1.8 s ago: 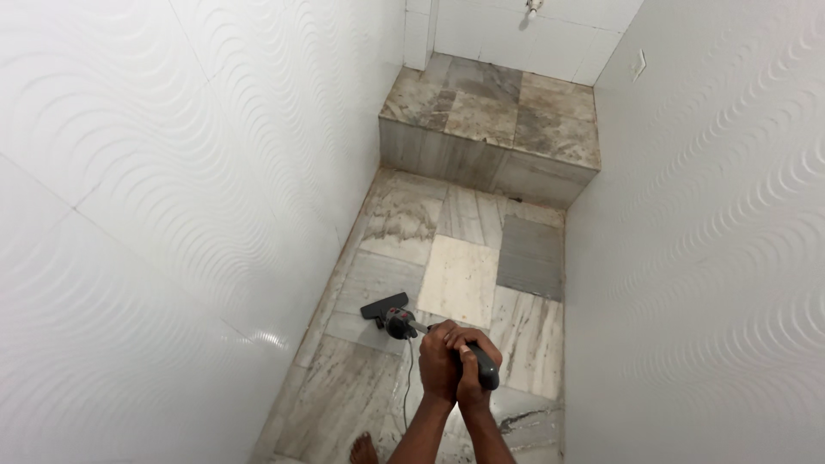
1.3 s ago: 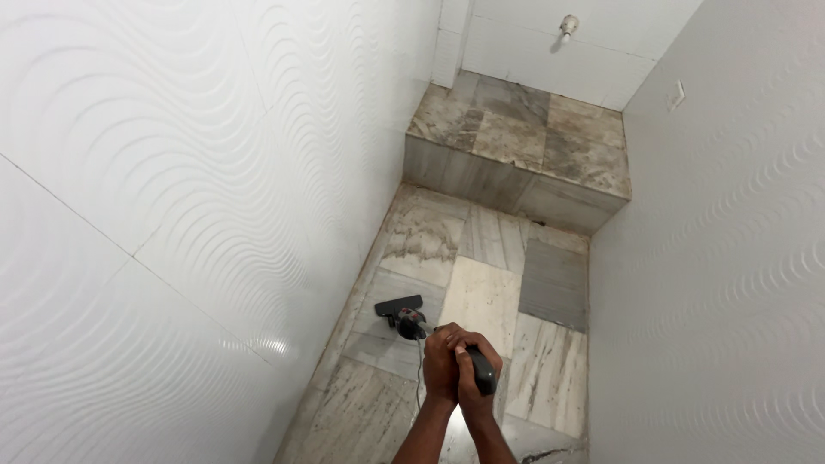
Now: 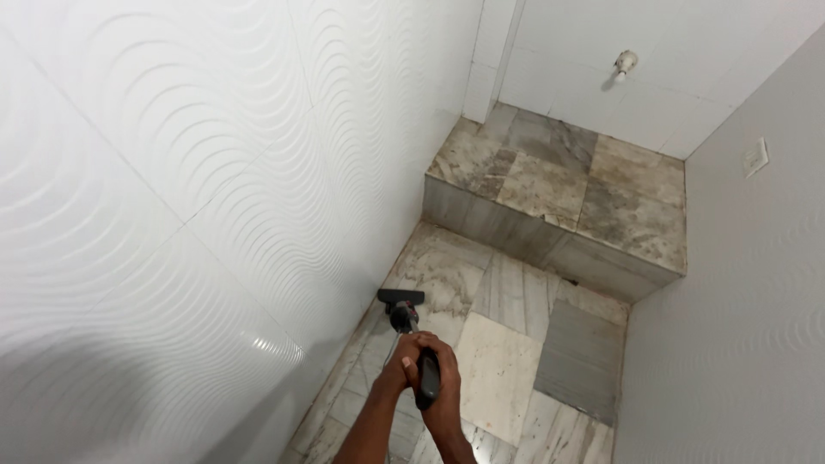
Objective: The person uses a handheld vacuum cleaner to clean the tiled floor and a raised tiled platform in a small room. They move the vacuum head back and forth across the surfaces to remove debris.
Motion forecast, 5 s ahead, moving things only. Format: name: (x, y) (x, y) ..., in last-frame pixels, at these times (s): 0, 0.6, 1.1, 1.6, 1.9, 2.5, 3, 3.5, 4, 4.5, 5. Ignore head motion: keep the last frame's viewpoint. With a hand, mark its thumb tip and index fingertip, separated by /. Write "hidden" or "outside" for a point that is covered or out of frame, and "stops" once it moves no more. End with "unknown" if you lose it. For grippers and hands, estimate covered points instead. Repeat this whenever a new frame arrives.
black corded stick vacuum cleaner: (404, 317) (389, 261) (402, 234) (419, 205) (427, 191) (425, 184) (395, 221) (378, 253) (381, 278) (387, 339) (335, 396)
left hand: (438, 356)/(432, 351) (409, 306)/(407, 303) (409, 268)/(415, 275) (425, 224)/(428, 234) (432, 214)/(435, 221) (397, 207)/(426, 223) (368, 244)/(397, 254) (359, 280)/(384, 284) (377, 305)/(393, 305) (385, 371)/(395, 366) (328, 413)/(342, 414)
right hand: (405, 358)/(419, 344) (375, 276)/(385, 275) (381, 258)/(389, 256) (400, 215)/(409, 208) (411, 201)/(421, 192) (398, 201)/(411, 209) (355, 226)/(376, 243) (336, 261)/(352, 274) (347, 293)/(364, 309) (355, 373)/(363, 387) (269, 452)/outside

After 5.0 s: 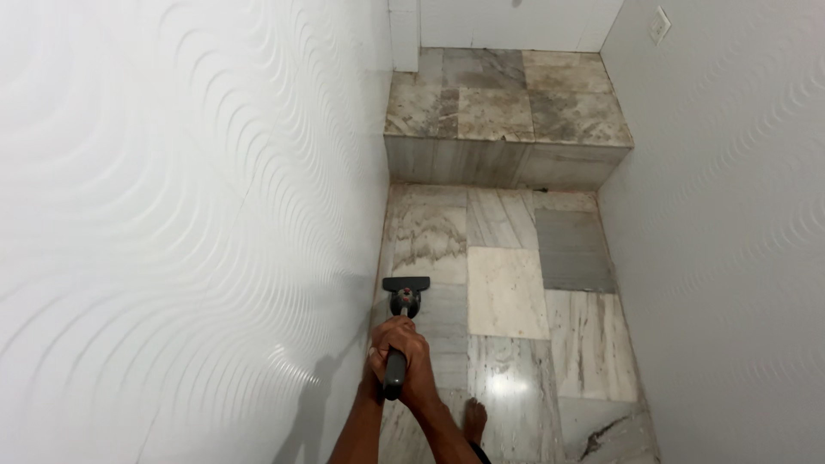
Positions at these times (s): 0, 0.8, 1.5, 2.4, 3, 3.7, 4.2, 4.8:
black corded stick vacuum cleaner: (405, 303) (409, 401) outside outside outside outside outside outside
left hand: (401, 325)/(410, 327) (416, 425)/(421, 423) outside outside outside outside outside outside
right hand: (376, 352)/(389, 356) outside outside outside outside outside outside unknown

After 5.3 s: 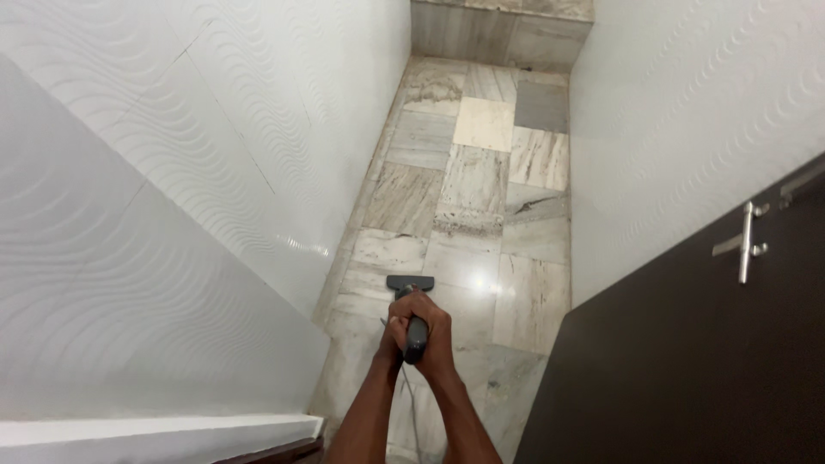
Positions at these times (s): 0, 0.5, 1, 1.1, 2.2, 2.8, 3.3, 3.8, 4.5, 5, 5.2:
black corded stick vacuum cleaner: (410, 287) (363, 319) (370, 313) (377, 301) (431, 199) (427, 152) (451, 140) (473, 131) (450, 81) (463, 68) (479, 58)
left hand: (420, 298)/(423, 310) (380, 334)/(380, 342) (388, 303)/(390, 308) (385, 283)/(398, 294) (432, 190)/(445, 206) (440, 147)/(436, 147) (448, 143)/(453, 148) (474, 123)/(478, 130) (462, 104)/(465, 109) (472, 95)/(473, 100) (478, 82)/(483, 81)
right hand: (398, 319)/(403, 319) (329, 360)/(337, 363) (343, 302)/(345, 300) (354, 284)/(358, 284) (420, 170)/(424, 167) (449, 145)/(461, 148) (462, 107)/(453, 107) (481, 103)/(478, 107) (459, 80)/(453, 80) (479, 69)/(463, 69) (480, 70)/(472, 68)

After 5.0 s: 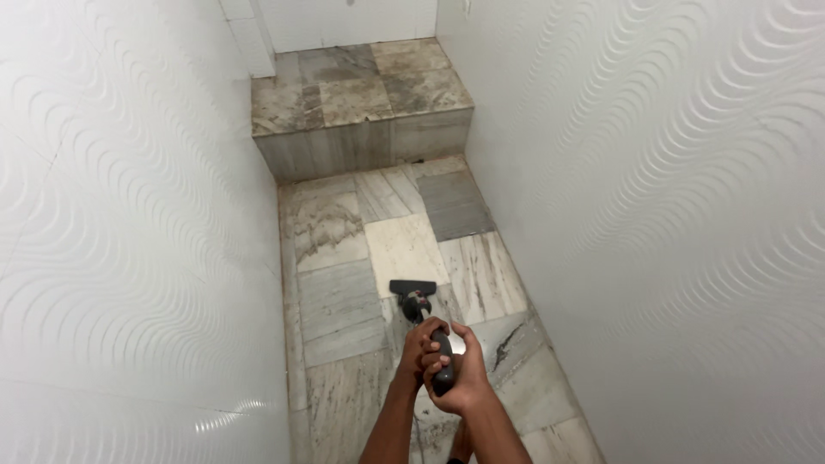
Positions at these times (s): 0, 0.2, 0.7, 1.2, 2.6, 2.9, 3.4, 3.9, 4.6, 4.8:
black corded stick vacuum cleaner: (416, 307) (429, 274) (437, 228) (411, 185) (427, 121) (420, 101) (403, 92) (402, 88) (438, 109) (444, 114)
left hand: (445, 335)/(444, 330) (445, 314)/(446, 299) (450, 263)/(448, 256) (423, 213)/(426, 212) (448, 149)/(452, 144) (444, 135)/(446, 123) (429, 127)/(432, 112) (432, 115)/(431, 105) (463, 125)/(465, 120) (468, 131)/(469, 125)
right hand: (453, 321)/(429, 334) (440, 296)/(429, 302) (447, 250)/(437, 257) (424, 208)/(414, 213) (458, 130)/(453, 135) (452, 117)/(448, 125) (437, 107)/(433, 114) (441, 82)/(435, 90) (476, 110)/(466, 116) (479, 117)/(470, 124)

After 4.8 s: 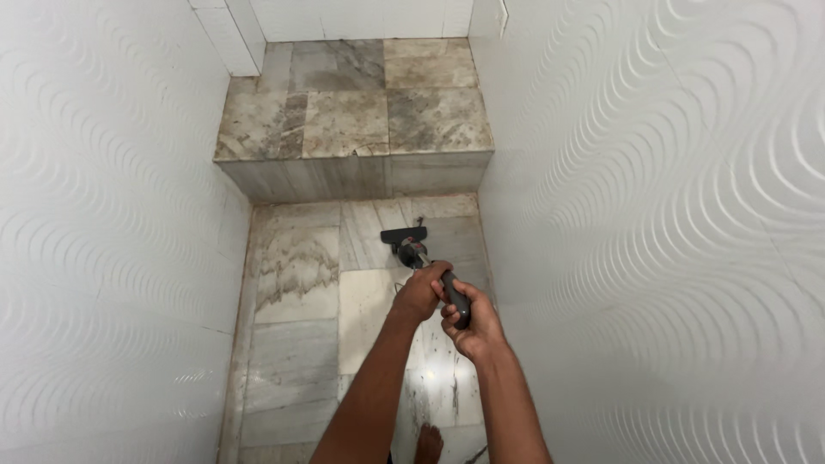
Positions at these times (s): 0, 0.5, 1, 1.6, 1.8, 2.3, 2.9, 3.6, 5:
black corded stick vacuum cleaner: (412, 254) (401, 311) (377, 367) (410, 418) (423, 441) outside outside outside outside
left hand: (444, 281)/(450, 268) (430, 345)/(436, 326) (414, 409)/(424, 391) (442, 463)/(454, 440) outside outside outside outside outside
right hand: (456, 282)/(444, 282) (441, 352)/(431, 351) (429, 429)/(419, 422) outside outside outside outside outside outside

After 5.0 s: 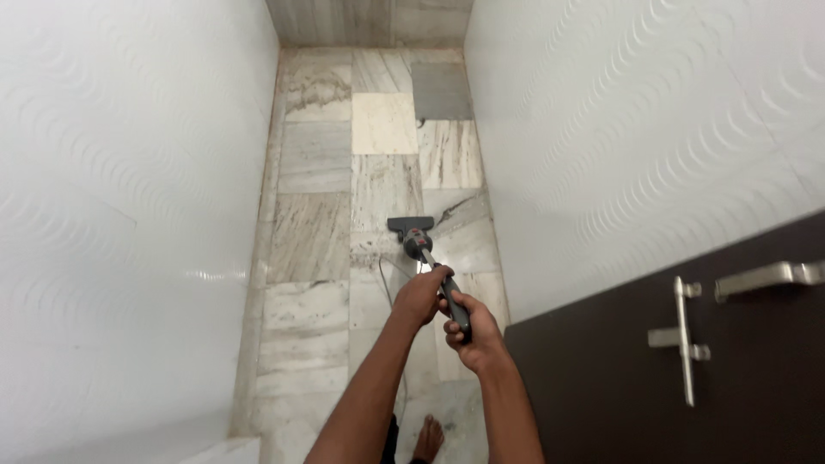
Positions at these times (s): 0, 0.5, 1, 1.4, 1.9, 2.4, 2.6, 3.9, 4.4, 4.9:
black corded stick vacuum cleaner: (418, 245) (446, 297) (417, 279) (403, 277) (393, 235) (430, 212) (445, 202) (435, 112) (436, 79) (444, 64)
left hand: (439, 294)/(447, 274) (487, 320)/(490, 296) (437, 305)/(447, 303) (412, 281)/(427, 282) (411, 257)/(424, 250) (466, 237)/(475, 222) (480, 228)/(485, 212) (461, 145)/(462, 133) (460, 115)/(459, 107) (466, 99)/(467, 88)
right hand: (456, 292)/(449, 301) (507, 309)/(493, 311) (445, 310)/(435, 307) (418, 278)/(408, 276) (421, 250)/(415, 250) (483, 218)/(473, 225) (495, 216)/(488, 221) (466, 131)/(463, 135) (467, 108)/(464, 113) (473, 89)/(469, 95)

